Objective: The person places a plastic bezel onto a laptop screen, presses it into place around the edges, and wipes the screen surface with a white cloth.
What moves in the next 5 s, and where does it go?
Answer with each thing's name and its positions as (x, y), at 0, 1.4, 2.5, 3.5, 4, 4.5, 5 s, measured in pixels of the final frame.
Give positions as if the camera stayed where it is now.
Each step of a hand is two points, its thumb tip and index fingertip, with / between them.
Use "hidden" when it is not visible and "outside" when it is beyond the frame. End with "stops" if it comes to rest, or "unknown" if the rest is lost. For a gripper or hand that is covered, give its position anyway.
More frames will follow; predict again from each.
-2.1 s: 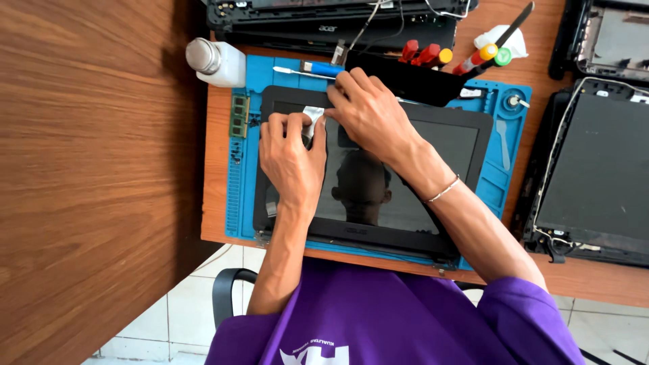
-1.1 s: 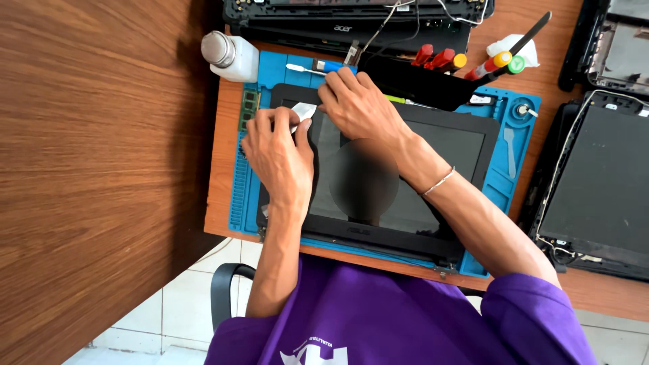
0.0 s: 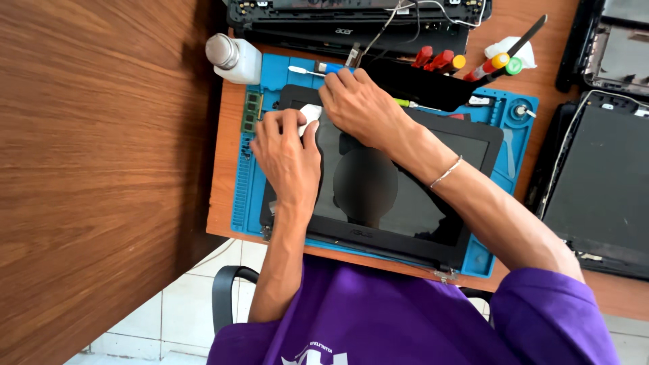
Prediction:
metal pry blade with black handle: (307, 119) (321, 123) (320, 123) (315, 124) stops
lime green screwdriver with black cap: (402, 102) (402, 102) (391, 98) (539, 68) (526, 59) (511, 64) (523, 74)
left hand: (317, 123)/(302, 121) (331, 126)/(317, 123) (331, 126)/(315, 120) (325, 126)/(311, 118) stops
right hand: (345, 105)/(343, 96) (377, 122)/(377, 104) (402, 105)/(402, 97) (522, 77)/(531, 68) (511, 70)/(519, 62) (502, 74)/(511, 64) (516, 103)/(532, 99)

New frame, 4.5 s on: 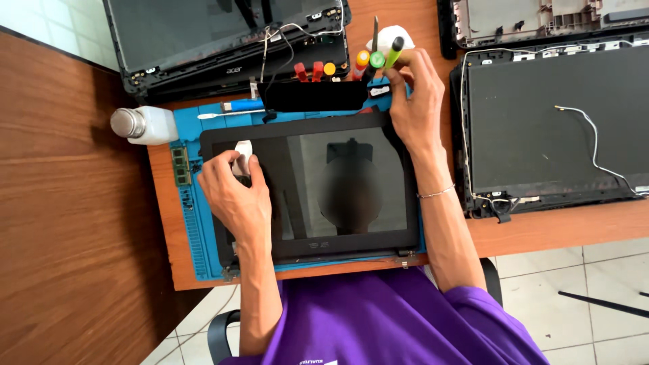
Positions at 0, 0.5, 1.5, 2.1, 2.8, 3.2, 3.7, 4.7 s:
metal pry blade with black handle: (241, 159) (244, 155) (241, 156) (235, 156) (232, 154) (226, 155) (229, 153) (236, 160)
ASUS laptop screen with black bezel: (310, 190) (310, 190) (324, 195) (324, 193) (323, 190) (320, 188) (317, 191) (313, 194)
left hand: (254, 158)/(237, 156) (256, 157)/(238, 152) (241, 161)/(227, 147) (243, 162)/(225, 157) (238, 162)/(220, 154) (235, 162)/(216, 159) (237, 157)/(219, 152) (251, 166)/(228, 158)
right hand: (388, 68)/(391, 58) (399, 93)/(406, 87) (258, 148)/(263, 133) (262, 144)/(263, 131) (260, 144)/(260, 128) (257, 144)/(256, 128) (252, 146)/(250, 131) (299, 142)/(289, 126)

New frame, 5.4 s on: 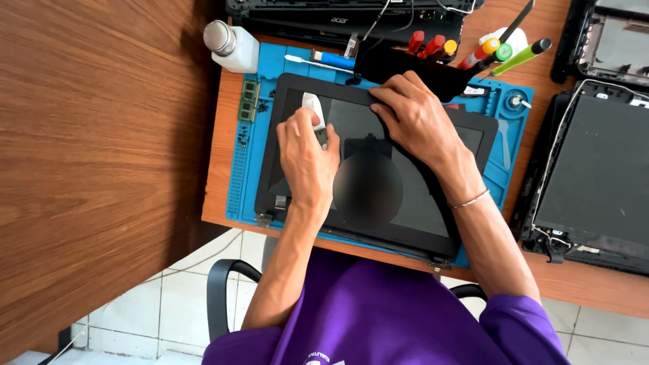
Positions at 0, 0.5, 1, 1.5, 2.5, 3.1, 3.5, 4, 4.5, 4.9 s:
metal pry blade with black handle: (315, 116) (315, 111) (329, 116) (322, 104) (312, 99) (308, 97) (305, 100) (311, 98) (320, 93) (322, 90)
left hand: (330, 129)/(315, 120) (330, 121)/(315, 116) (341, 129)/(329, 122) (325, 111)/(317, 105) (310, 108)/(302, 95) (302, 107)/(297, 87) (306, 111)/(295, 91) (305, 113)/(298, 91) (318, 98)/(310, 68) (317, 96)/(309, 64)
right hand: (375, 108)/(373, 92) (348, 99)/(348, 80) (352, 102)/(351, 84) (376, 106)/(379, 87) (347, 103)/(349, 85) (346, 98)/(352, 86) (344, 99)/(347, 79) (346, 97)/(350, 79) (332, 95)/(344, 82) (349, 87)/(352, 80)

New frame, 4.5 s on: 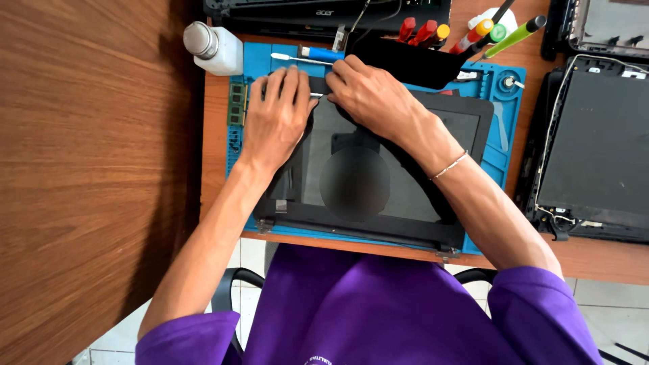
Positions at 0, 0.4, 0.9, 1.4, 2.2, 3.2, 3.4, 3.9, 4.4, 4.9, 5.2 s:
metal pry blade with black handle: (314, 96) (316, 94) (310, 97) (307, 139) (289, 146) (307, 156) (316, 156) (357, 146) (394, 137) (392, 130) (378, 132)
ASUS laptop screen with black bezel: (370, 162) (370, 162) (370, 162) (370, 162) (370, 162) (363, 179) stops
left hand: (312, 102)/(302, 73) (311, 100)/(301, 69) (312, 103)/(294, 86) (308, 132)/(289, 113) (302, 84)/(310, 69) (303, 169)/(306, 151) (309, 172)/(315, 151) (348, 157)/(357, 145) (375, 148)/(392, 133) (386, 140)/(383, 127) (371, 145)/(366, 120)
right hand: (327, 98)/(338, 83) (343, 88)/(346, 81) (339, 86)/(347, 79) (338, 86)/(344, 77) (332, 83)/(341, 75) (454, 133)/(469, 110) (461, 138)/(486, 112) (467, 133)/(481, 117) (468, 136)/(478, 120) (462, 139)/(474, 122) (461, 140)/(473, 123)

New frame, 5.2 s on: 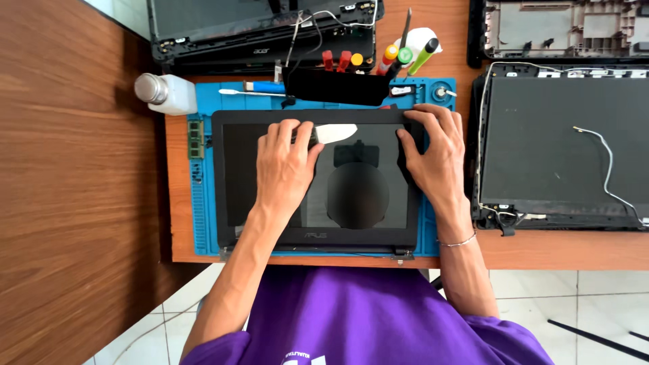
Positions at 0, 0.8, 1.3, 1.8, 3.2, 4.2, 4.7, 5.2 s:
metal pry blade with black handle: (327, 134) (333, 137) (354, 137) (352, 130) hidden (358, 120) (362, 118) (347, 127)
left hand: (321, 146)/(310, 124) (330, 151)/(319, 136) (353, 152)/(342, 136) (352, 140)/(342, 125) (351, 116)/(348, 102) (361, 123)/(353, 103) (346, 115)/(343, 111) (331, 128)/(332, 117)
right hand: (402, 132)/(409, 115) (391, 129)/(401, 108) (391, 125)/(401, 105) (393, 124)/(401, 103) (380, 114)/(377, 96) (380, 118)/(380, 99) (381, 120)/(380, 100) (396, 119)/(393, 100)

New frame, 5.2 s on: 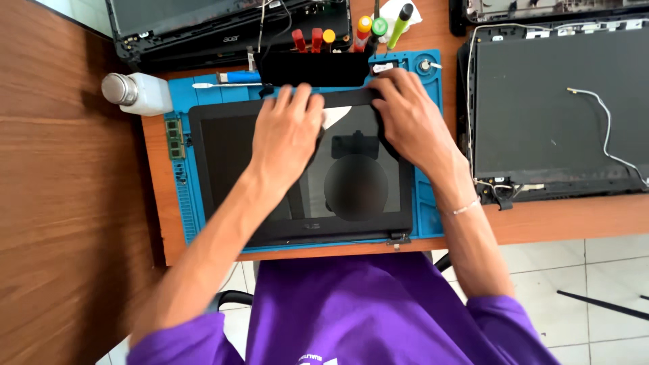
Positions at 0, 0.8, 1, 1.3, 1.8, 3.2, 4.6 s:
metal pry blade with black handle: (331, 118) (345, 122) (360, 122) (365, 121) (365, 123) (384, 163) (387, 198)
left hand: (314, 120)/(313, 108) (348, 140)/(337, 116) (369, 140)/(353, 115) (368, 139)/(360, 115) (366, 144)/(364, 120) (374, 162)/(368, 167) (386, 192)/(375, 199)
right hand: (378, 104)/(373, 85) (410, 92)/(404, 76) (410, 88)/(405, 73) (409, 90)/(404, 74) (409, 92)/(404, 73) (414, 119)/(411, 94) (426, 161)/(419, 142)

